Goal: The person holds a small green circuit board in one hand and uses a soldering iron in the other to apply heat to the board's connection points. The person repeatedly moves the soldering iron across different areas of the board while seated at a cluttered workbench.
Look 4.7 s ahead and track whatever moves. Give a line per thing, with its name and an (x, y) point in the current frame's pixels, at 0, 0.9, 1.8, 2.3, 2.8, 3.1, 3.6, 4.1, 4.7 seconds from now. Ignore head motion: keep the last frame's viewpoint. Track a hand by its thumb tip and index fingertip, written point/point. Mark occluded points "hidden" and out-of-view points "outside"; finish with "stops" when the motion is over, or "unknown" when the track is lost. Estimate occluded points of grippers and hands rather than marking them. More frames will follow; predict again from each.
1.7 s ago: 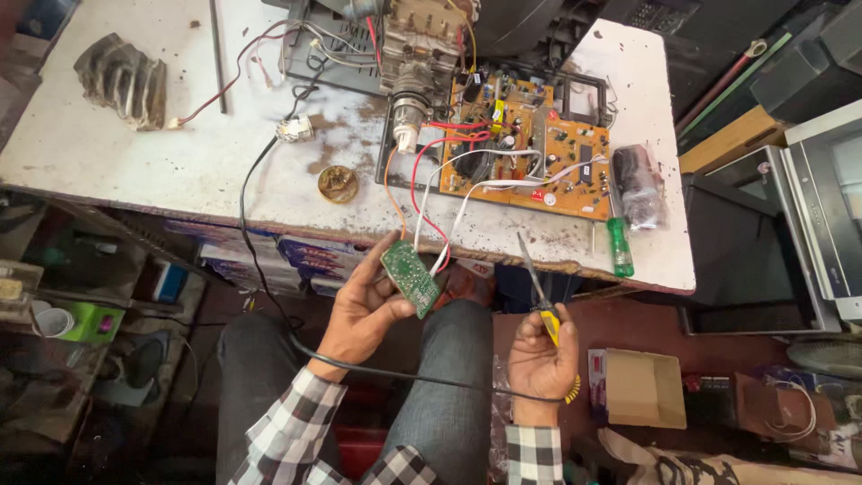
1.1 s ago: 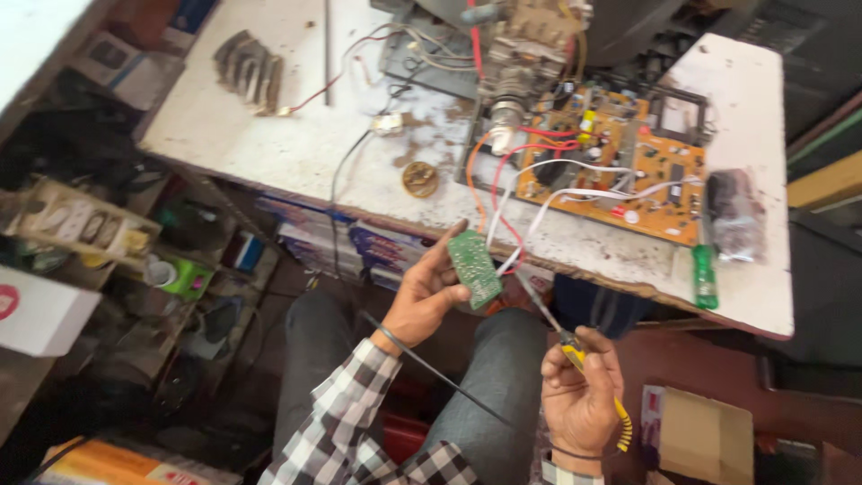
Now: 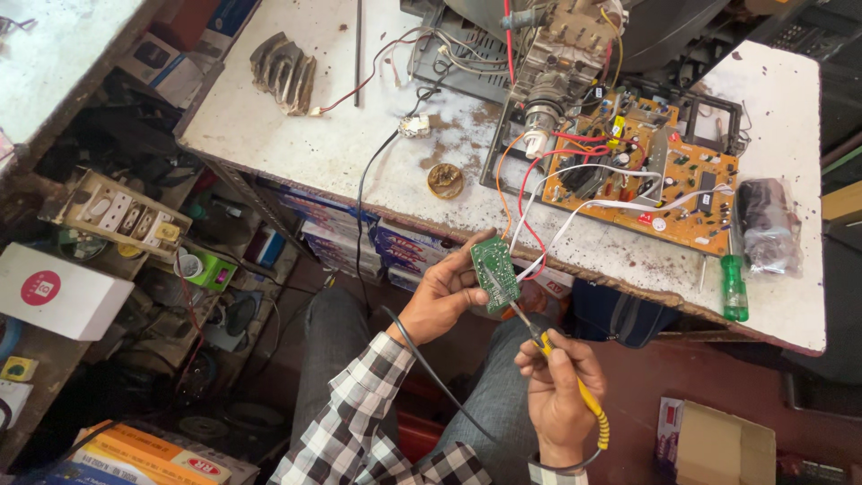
yellow-handled soldering iron: (544, 342) (615, 353) (544, 338) (540, 344) (612, 335) (551, 342) (542, 340) (539, 341) (626, 347)
right hand: (560, 355)/(552, 336) (638, 367)/(625, 347) (566, 345)/(553, 330) (553, 355)/(546, 339) (636, 345)/(617, 332) (574, 350)/(560, 335) (565, 343)/(549, 332) (561, 344)/(545, 333) (649, 356)/(628, 346)

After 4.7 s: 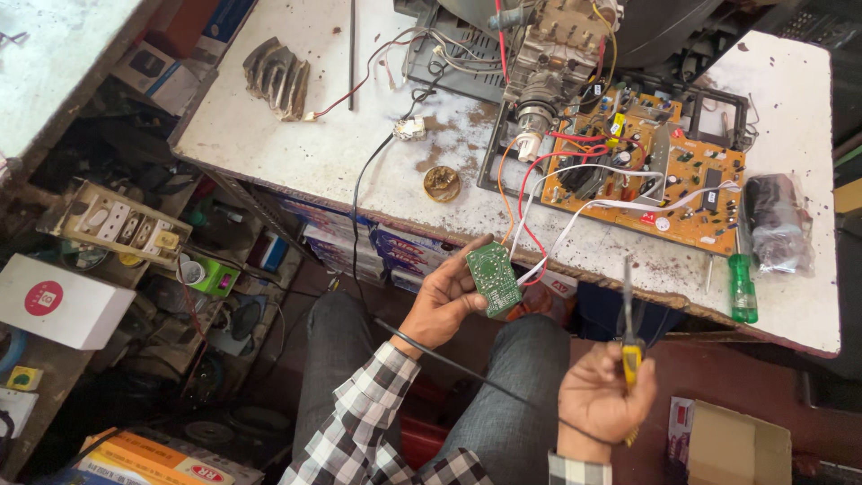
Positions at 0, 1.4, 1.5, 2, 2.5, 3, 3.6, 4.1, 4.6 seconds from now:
yellow-handled soldering iron: (630, 353) (604, 362) (633, 353) (514, 261) (508, 227) (547, 351) (547, 349) (543, 348) (556, 358)
right hand: (654, 363)/(632, 353) (626, 378)/(613, 365) (657, 365)/(637, 351) (528, 269)/(522, 254) (520, 227)/(513, 222) (568, 358)/(555, 341) (569, 351)/(555, 338) (565, 349)/(550, 338) (575, 365)/(567, 351)

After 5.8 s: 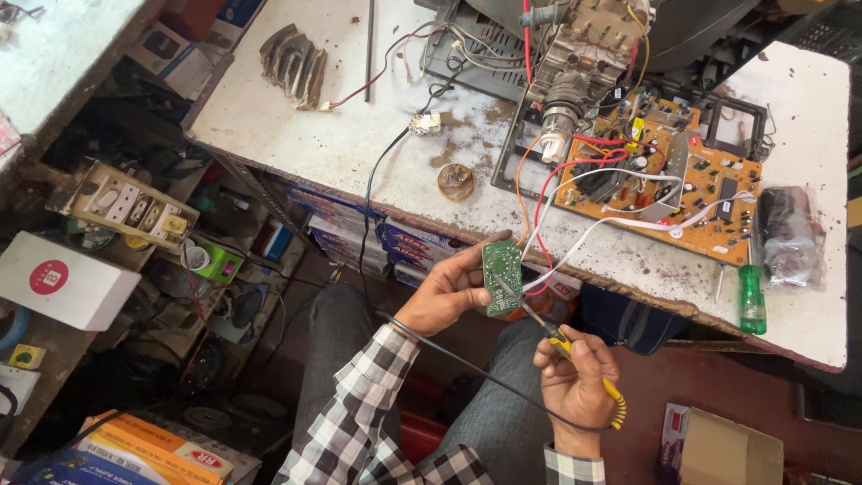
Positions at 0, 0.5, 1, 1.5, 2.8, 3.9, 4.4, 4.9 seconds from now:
small green circuit board: (502, 278) (498, 274) (502, 266) (494, 260) stops
yellow-handled soldering iron: (559, 342) (564, 347) (625, 352) (575, 331) (549, 326) (547, 325) (542, 323) (606, 357)
left hand: (492, 299)/(503, 236) (487, 289)/(503, 233) (485, 275)/(497, 229) (472, 266)/(488, 228) (469, 261)/(487, 231) stops
right hand: (582, 347)/(566, 333) (586, 357)/(573, 342) (649, 367)/(635, 348) (601, 338)/(586, 324) (569, 334)/(557, 319) (570, 327)/(556, 314) (566, 326)/(547, 314) (635, 372)/(622, 354)

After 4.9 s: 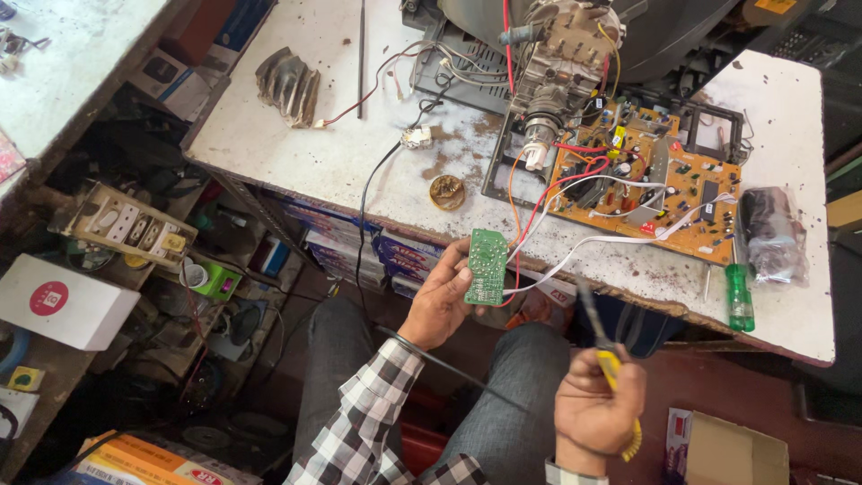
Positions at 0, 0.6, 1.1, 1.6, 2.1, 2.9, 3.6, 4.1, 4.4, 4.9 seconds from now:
small green circuit board: (485, 267) (490, 272) (505, 263) (507, 243) (497, 265) (491, 276) (495, 255) stops
yellow-handled soldering iron: (606, 358) (592, 343) (553, 292) (548, 279) (573, 303) (490, 218) (592, 324) (549, 316) stops
left hand: (465, 269)/(482, 241) (471, 282)/(479, 243) (483, 295)/(483, 248) (440, 325)/(429, 287) (507, 309)/(486, 218) (500, 322)/(485, 230) (501, 303)/(491, 214) stops
right hand: (634, 372)/(621, 355) (608, 371)/(594, 345) (506, 299)/(528, 296) (500, 276)/(517, 283) (525, 282)/(539, 274) (494, 214)/(493, 215) (614, 329)/(605, 312) (568, 321)/(558, 307) stops

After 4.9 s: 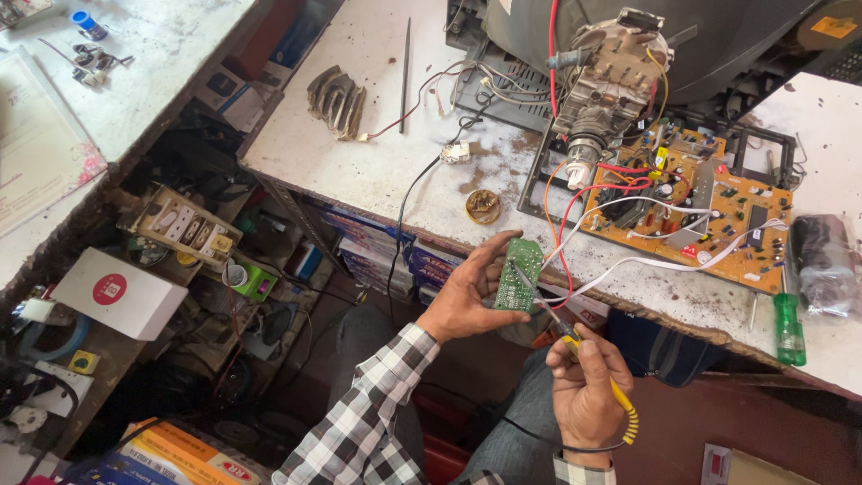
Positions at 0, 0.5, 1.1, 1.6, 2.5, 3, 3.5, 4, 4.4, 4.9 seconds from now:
yellow-handled soldering iron: (571, 341) (572, 342) (571, 344) (669, 395) (575, 346) (563, 344) (646, 384) (577, 364) (563, 358) (553, 362)
right hand: (591, 347)/(581, 331) (595, 349)/(583, 334) (592, 350)/(581, 335) (695, 402)/(676, 383) (594, 354)/(583, 336) (585, 348)/(572, 332) (674, 394)/(657, 377) (581, 378)/(585, 362) (568, 369)/(571, 354) (558, 371)/(561, 359)

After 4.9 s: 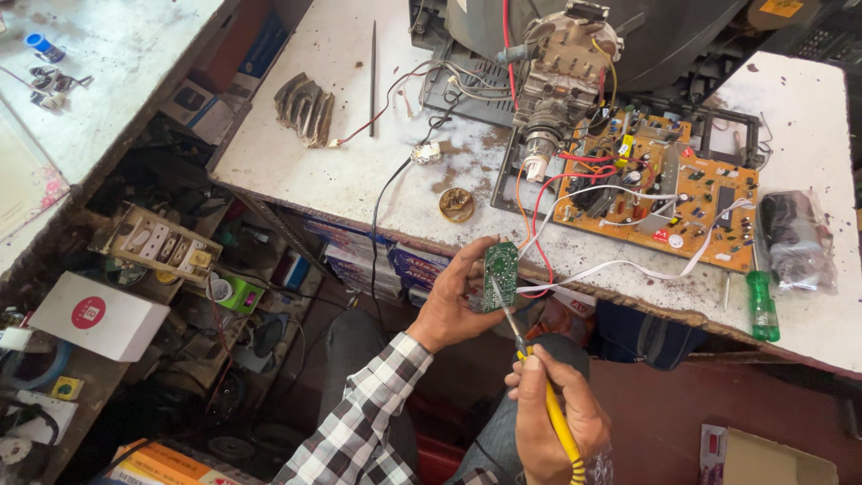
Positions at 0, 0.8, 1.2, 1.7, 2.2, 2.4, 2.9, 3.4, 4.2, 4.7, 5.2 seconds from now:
yellow-handled soldering iron: (527, 354) (673, 375) (541, 364) (529, 355) (626, 390) (669, 393) (584, 368) (544, 333) (548, 340) stops
left hand: (511, 312)/(493, 237) (511, 312)/(490, 236) (519, 310)/(489, 239) (520, 310)/(488, 239) (517, 309)/(486, 238) (517, 309)/(485, 235) (512, 310)/(481, 228) stops
right hand: (532, 363)/(534, 351) (697, 380)/(674, 382) (549, 378)/(551, 361) (532, 367)/(539, 349) (653, 394)/(635, 382) (692, 397)/(670, 394) (608, 377)/(595, 367) (565, 335)/(553, 323) (568, 344)/(558, 333) (570, 341)/(557, 332) (571, 338)/(556, 332)

